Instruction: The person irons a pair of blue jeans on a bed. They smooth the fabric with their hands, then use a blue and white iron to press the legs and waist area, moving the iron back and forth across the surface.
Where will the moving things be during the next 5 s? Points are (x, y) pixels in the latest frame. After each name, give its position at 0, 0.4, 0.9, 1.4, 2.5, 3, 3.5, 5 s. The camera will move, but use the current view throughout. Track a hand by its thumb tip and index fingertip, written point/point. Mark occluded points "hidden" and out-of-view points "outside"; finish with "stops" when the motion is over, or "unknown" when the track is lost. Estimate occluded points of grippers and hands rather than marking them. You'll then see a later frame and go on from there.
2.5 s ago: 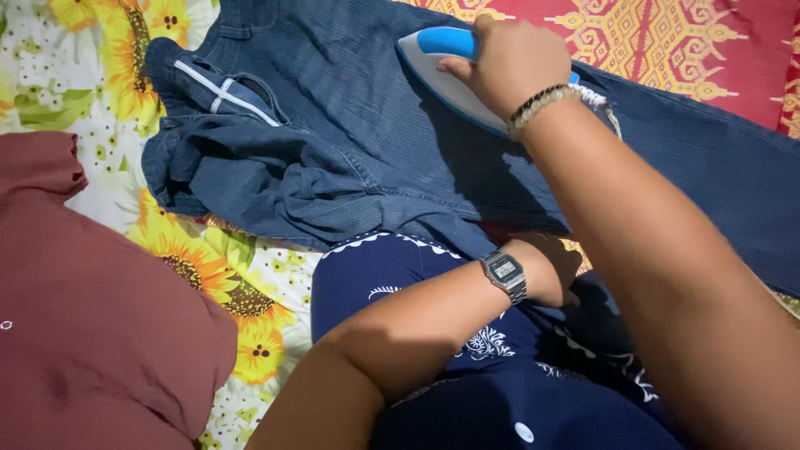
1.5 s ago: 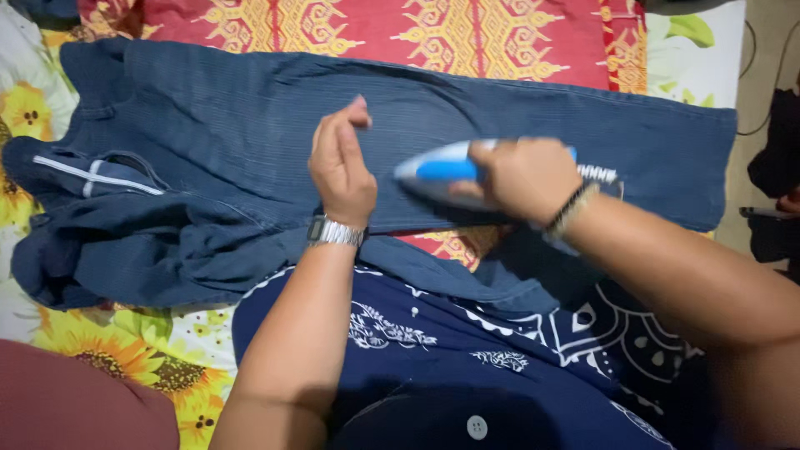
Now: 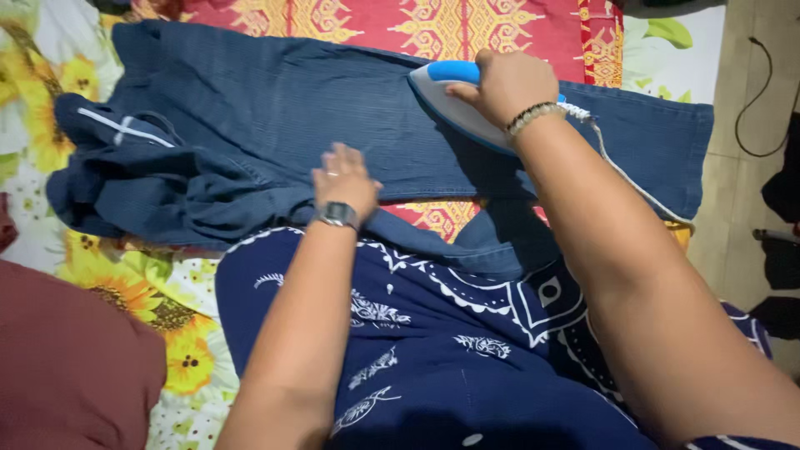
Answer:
blue and white iron: (481, 103) (457, 151) (428, 168) (413, 117) (457, 122) (455, 112) (373, 97) (408, 168)
left hand: (374, 182)/(348, 147) (354, 173)/(348, 178) (311, 112)/(312, 114) (329, 113)/(330, 103) (307, 112)/(317, 100) (306, 106)/(316, 93) (291, 106)/(296, 86) (273, 99)/(280, 77)
right hand: (447, 97)/(482, 77) (431, 154)/(464, 129) (405, 174)/(435, 148) (384, 116)/(419, 97) (434, 115)/(462, 88) (431, 107)/(467, 91) (342, 89)/(374, 67) (383, 178)/(413, 152)

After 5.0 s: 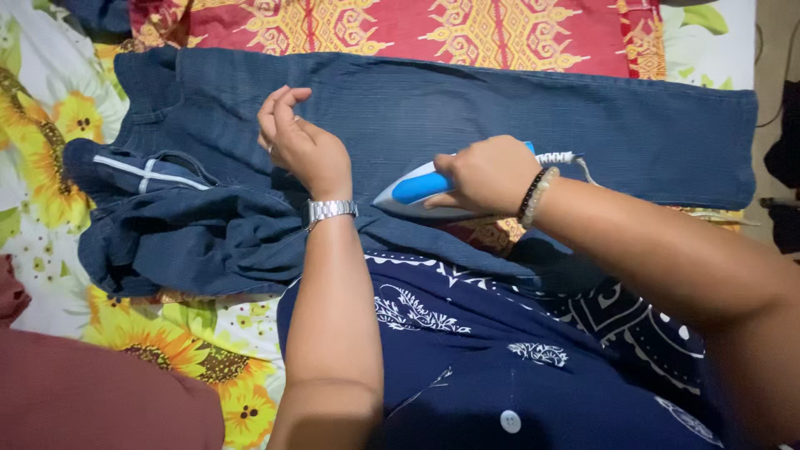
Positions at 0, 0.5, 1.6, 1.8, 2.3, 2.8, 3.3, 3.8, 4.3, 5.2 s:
blue and white iron: (450, 186) (454, 136) (478, 109) (424, 193) (434, 129) (663, 136) (422, 106) (455, 112) (642, 135) (404, 184)
left hand: (300, 120)/(307, 95) (326, 122)/(335, 102) (323, 125)/(333, 105) (324, 124)/(334, 105) (320, 123)/(330, 103) (320, 119)/(332, 103) (324, 121)/(335, 102) (312, 116)/(318, 95) (309, 113)/(317, 94) (292, 115)/(299, 96)
right hand: (425, 199)/(454, 168) (429, 145)/(460, 113) (440, 114)/(477, 86) (401, 208)/(426, 174) (403, 133)/(437, 106) (640, 131)/(688, 112) (395, 112)/(429, 86) (428, 115)/(458, 88) (619, 129)/(654, 99) (357, 200)/(385, 170)

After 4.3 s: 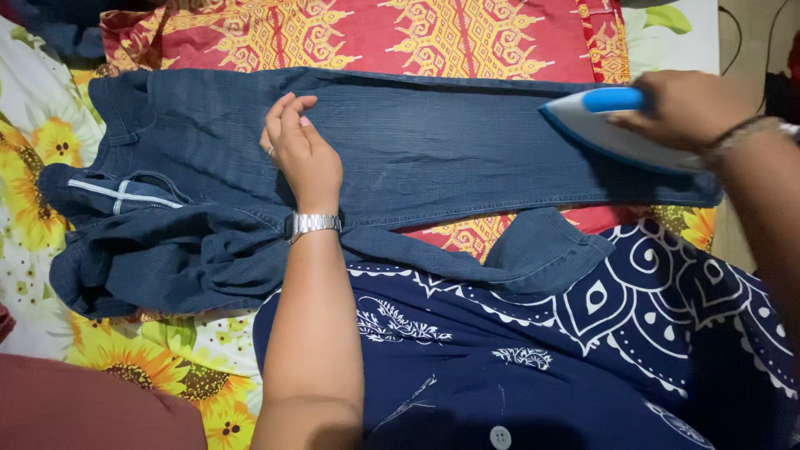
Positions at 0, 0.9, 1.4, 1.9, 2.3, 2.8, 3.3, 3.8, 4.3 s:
blue and white iron: (628, 126) (399, 186) (389, 131) (460, 99) (513, 168) (518, 164) (486, 129) (447, 111) (418, 144)
left hand: (303, 121)/(310, 103) (287, 124)/(292, 106) (292, 125)/(298, 108) (288, 124)/(296, 109) (289, 123)/(299, 108) (291, 123)/(300, 108) (291, 119)/(298, 106) (287, 119)/(296, 106) (283, 122)/(291, 106)
right hand: (604, 122)/(636, 91) (353, 203)/(380, 173) (359, 136)/(385, 113) (423, 104)/(447, 79) (478, 186)/(506, 155) (483, 181)/(508, 145) (454, 137)/(482, 105) (409, 112)/(438, 82) (383, 158)/(411, 129)

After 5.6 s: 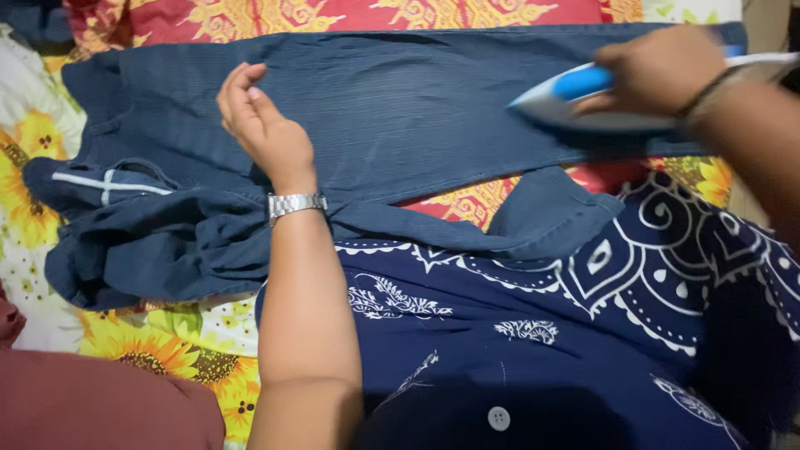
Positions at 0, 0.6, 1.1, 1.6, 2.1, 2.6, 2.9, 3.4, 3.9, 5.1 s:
blue and white iron: (605, 103) (396, 123) (420, 100) (609, 82) (420, 61) (403, 162) (376, 67) (351, 105) (440, 159) (498, 67)
left hand: (252, 90)/(262, 71) (255, 85)/(266, 67) (254, 78)/(271, 65) (251, 80)/(269, 68) (244, 85)/(262, 68) (235, 86)/(254, 68) (232, 92)/(253, 72) (221, 95)/(251, 71) (226, 92)/(259, 71) (239, 85)/(269, 70)
right hand: (578, 117)/(608, 73) (368, 151)/(380, 117) (385, 121)/(401, 88) (566, 91)/(599, 42) (380, 71)/(412, 33) (374, 193)/(393, 151) (339, 75)/(367, 40) (317, 128)/(342, 90) (403, 191)/(425, 153) (459, 73)/(490, 38)

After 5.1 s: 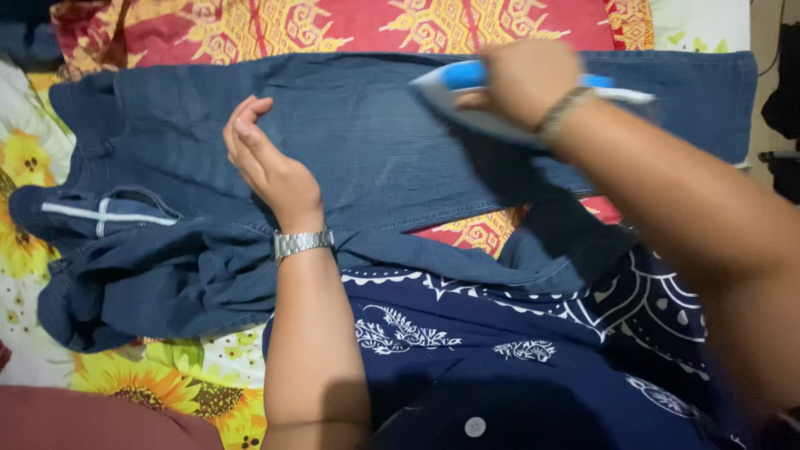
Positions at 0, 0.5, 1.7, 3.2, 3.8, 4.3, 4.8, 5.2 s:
blue and white iron: (498, 100) (399, 101) (415, 104) (380, 179) (441, 193) (462, 149) (483, 109) (534, 91)
left hand: (239, 124)/(270, 106) (232, 125)/(266, 103) (233, 126)/(268, 105) (210, 135)/(245, 106) (203, 138)/(239, 111) (214, 138)/(248, 116) (224, 137)/(253, 117) (432, 166)/(418, 147)
right hand: (459, 106)/(489, 72) (358, 115)/(386, 79) (381, 115)/(408, 83) (321, 209)/(338, 179) (393, 229)/(410, 193) (428, 167)/(457, 140) (458, 128)/(483, 94) (522, 103)/(554, 71)

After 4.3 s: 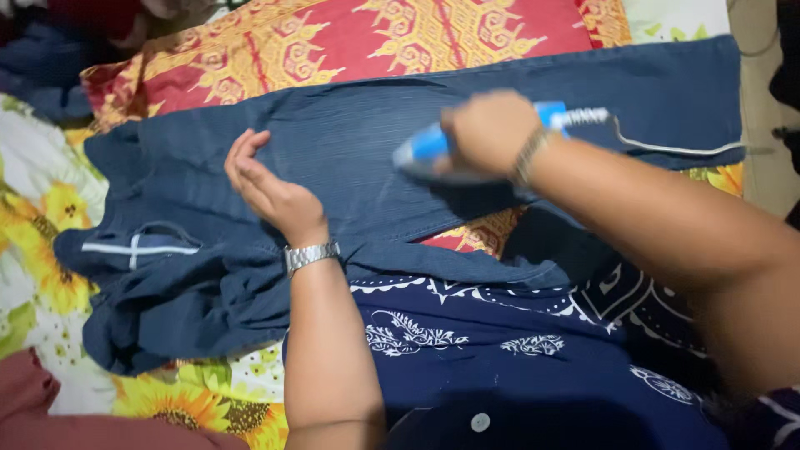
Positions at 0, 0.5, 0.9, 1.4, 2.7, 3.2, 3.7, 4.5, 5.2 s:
blue and white iron: (472, 145) (490, 103) (540, 79) outside outside outside outside outside outside
blue jeans: (362, 200) (362, 200) (362, 200) (362, 200) (410, 166) (443, 152) (481, 136) (409, 147) (392, 152)
left hand: (237, 161)/(266, 137) (246, 158)/(271, 138) (441, 164)/(426, 147) (490, 179)/(505, 143) (486, 175)/(491, 139) (498, 169)/(493, 139) (527, 181)/(506, 155) (323, 139)/(288, 127) (276, 140)/(214, 136)
right hand: (438, 166)/(464, 137) (464, 124)/(486, 89) (526, 92)/(555, 57) outside (730, 71)/(764, 60) unknown

